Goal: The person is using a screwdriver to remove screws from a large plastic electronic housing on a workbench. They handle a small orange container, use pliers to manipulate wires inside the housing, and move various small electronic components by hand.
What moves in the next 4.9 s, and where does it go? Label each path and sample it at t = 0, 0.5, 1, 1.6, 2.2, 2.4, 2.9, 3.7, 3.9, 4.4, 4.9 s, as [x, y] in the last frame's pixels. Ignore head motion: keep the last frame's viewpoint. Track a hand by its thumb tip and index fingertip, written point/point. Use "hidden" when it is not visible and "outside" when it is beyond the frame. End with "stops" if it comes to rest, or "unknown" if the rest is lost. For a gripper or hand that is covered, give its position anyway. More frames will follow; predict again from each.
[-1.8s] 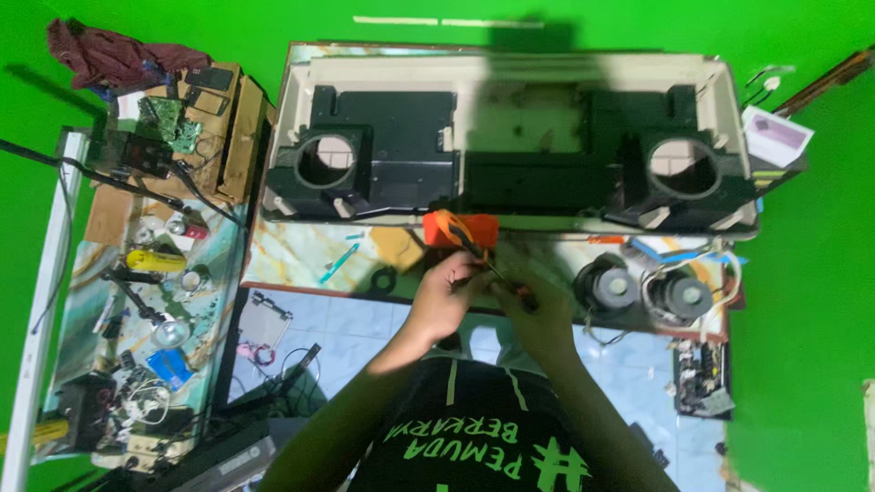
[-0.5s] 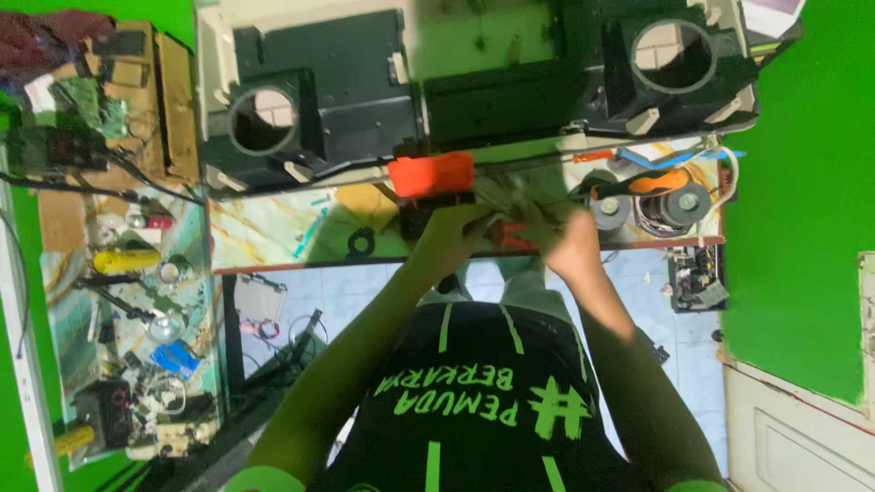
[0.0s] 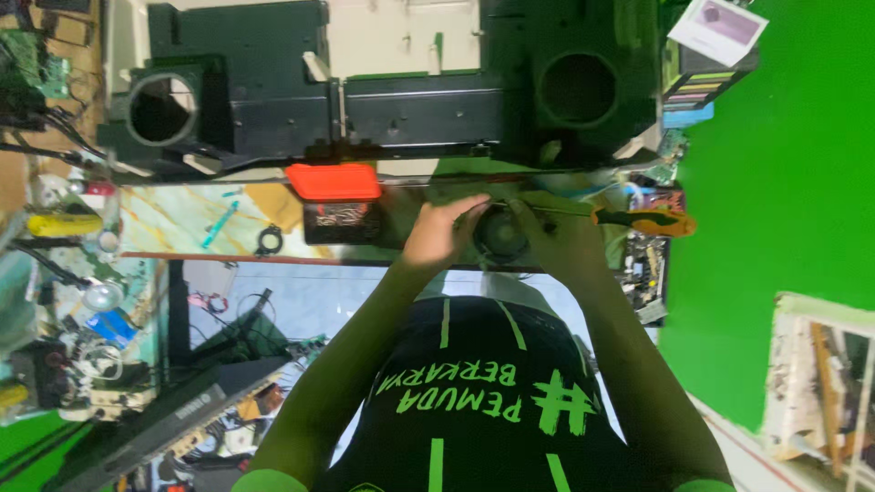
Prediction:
orange and black screwdriver: [608, 216] [682, 202] [699, 187] [622, 177] [622, 174] [622, 177] [610, 172] [611, 178] [601, 153] [599, 135] [617, 139]
left hand: [486, 207]/[490, 190] [531, 198]/[527, 167] [522, 183]/[524, 157] [547, 176]/[541, 170] [549, 182]/[542, 174] [547, 181]/[539, 175] [538, 182]/[535, 172] [618, 172]/[639, 143] [604, 159]/[621, 133] [603, 153]/[617, 136] [592, 160]/[608, 138]
right hand: [516, 206]/[519, 197] [595, 182]/[594, 178] [611, 162]/[612, 161] [575, 173]/[576, 170] [580, 171]/[578, 165] [578, 172]/[581, 169] [573, 168]/[573, 163] [575, 197]/[571, 188] [608, 166]/[602, 148] [624, 129]/[630, 103] [632, 129]/[626, 109]

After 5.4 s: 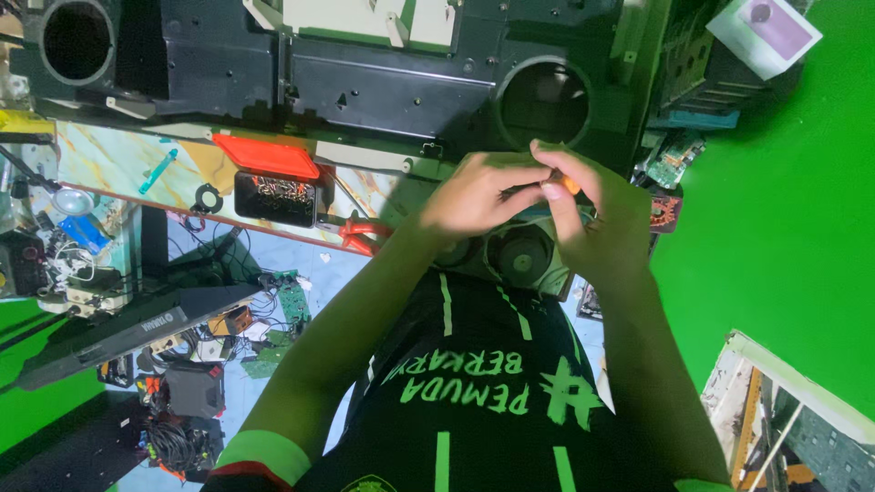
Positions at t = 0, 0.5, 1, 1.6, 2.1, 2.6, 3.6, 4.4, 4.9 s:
orange and black screwdriver: [558, 182] [556, 185] [555, 181] [552, 179] [536, 185] [553, 172] [525, 170] [537, 163] [578, 143]
left hand: [545, 196]/[556, 174] [538, 196]/[547, 177] [548, 194]/[559, 179] [536, 194]/[545, 171] [538, 200]/[550, 186] [538, 183]/[557, 160] [531, 182]/[551, 164] [540, 168]/[558, 134] [522, 186]/[522, 126]
right hand: [546, 180]/[545, 149] [551, 189]/[540, 144] [564, 182]/[554, 143] [533, 187]/[534, 150] [542, 203]/[532, 150] [527, 177]/[559, 135] [526, 186]/[537, 137] [523, 188]/[529, 171] [543, 162]/[542, 156]

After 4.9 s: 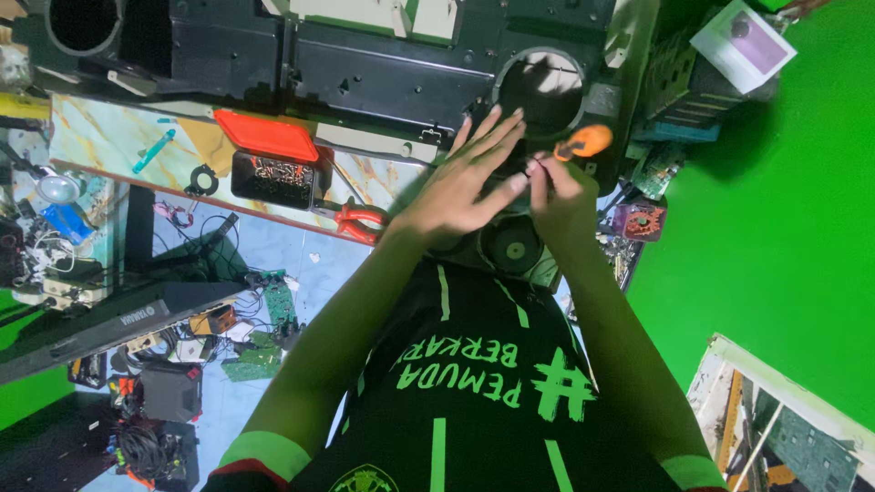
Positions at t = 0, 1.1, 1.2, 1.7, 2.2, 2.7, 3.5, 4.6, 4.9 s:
orange and black screwdriver: [569, 149] [561, 171] [561, 175] [595, 182] [627, 180] [308, 184] [72, 185] [187, 125] [276, 224]
left hand: [517, 186]/[518, 130] [489, 193]/[490, 176] [486, 197]/[488, 181] [499, 197]/[495, 163] [457, 204]/[467, 191] [327, 259]/[336, 246] [137, 213]/[162, 225] [139, 167]/[155, 159] [182, 217]/[195, 165]
right hand: [536, 166]/[535, 160] [528, 175]/[526, 168] [528, 175]/[526, 168] [531, 183]/[529, 178] [533, 213]/[528, 207] [372, 249]/[368, 227] [128, 238]/[124, 223] [198, 206]/[204, 199] [232, 216]/[230, 202]

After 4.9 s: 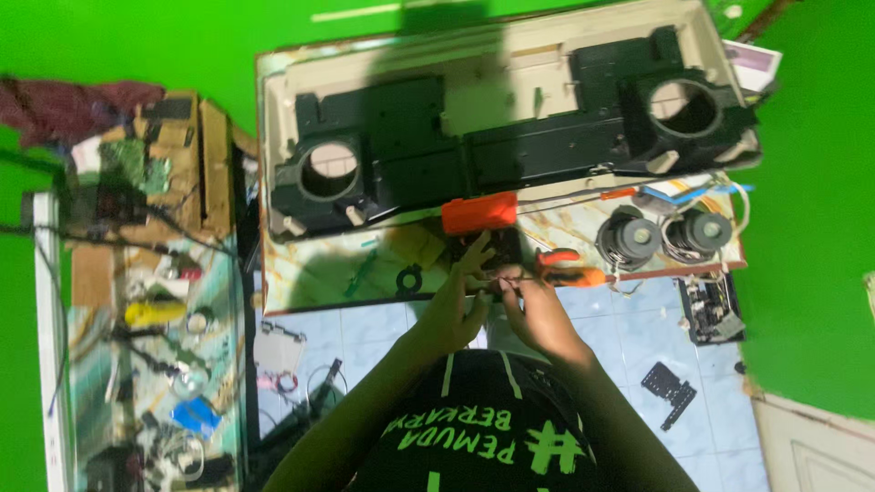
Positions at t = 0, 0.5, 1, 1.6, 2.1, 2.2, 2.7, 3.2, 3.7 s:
orange and black screwdriver: [550, 277] [720, 334] [863, 405] outside outside outside [822, 198] [804, 190] [799, 197]
left hand: [486, 295]/[485, 250] [608, 323]/[611, 312] [726, 337]/[741, 323] [811, 261]/[814, 240] [807, 217]/[815, 189] [803, 214]/[804, 190] [731, 209]/[711, 191] [737, 198]/[722, 190] [736, 202]/[720, 190]
right hand: [505, 289]/[499, 278] [640, 329]/[640, 315] [765, 353]/[767, 332] [849, 284]/[850, 263] [820, 222]/[824, 203] [817, 211]/[819, 194] [773, 196]/[767, 188] [761, 194]/[751, 188] [753, 202]/[747, 193]

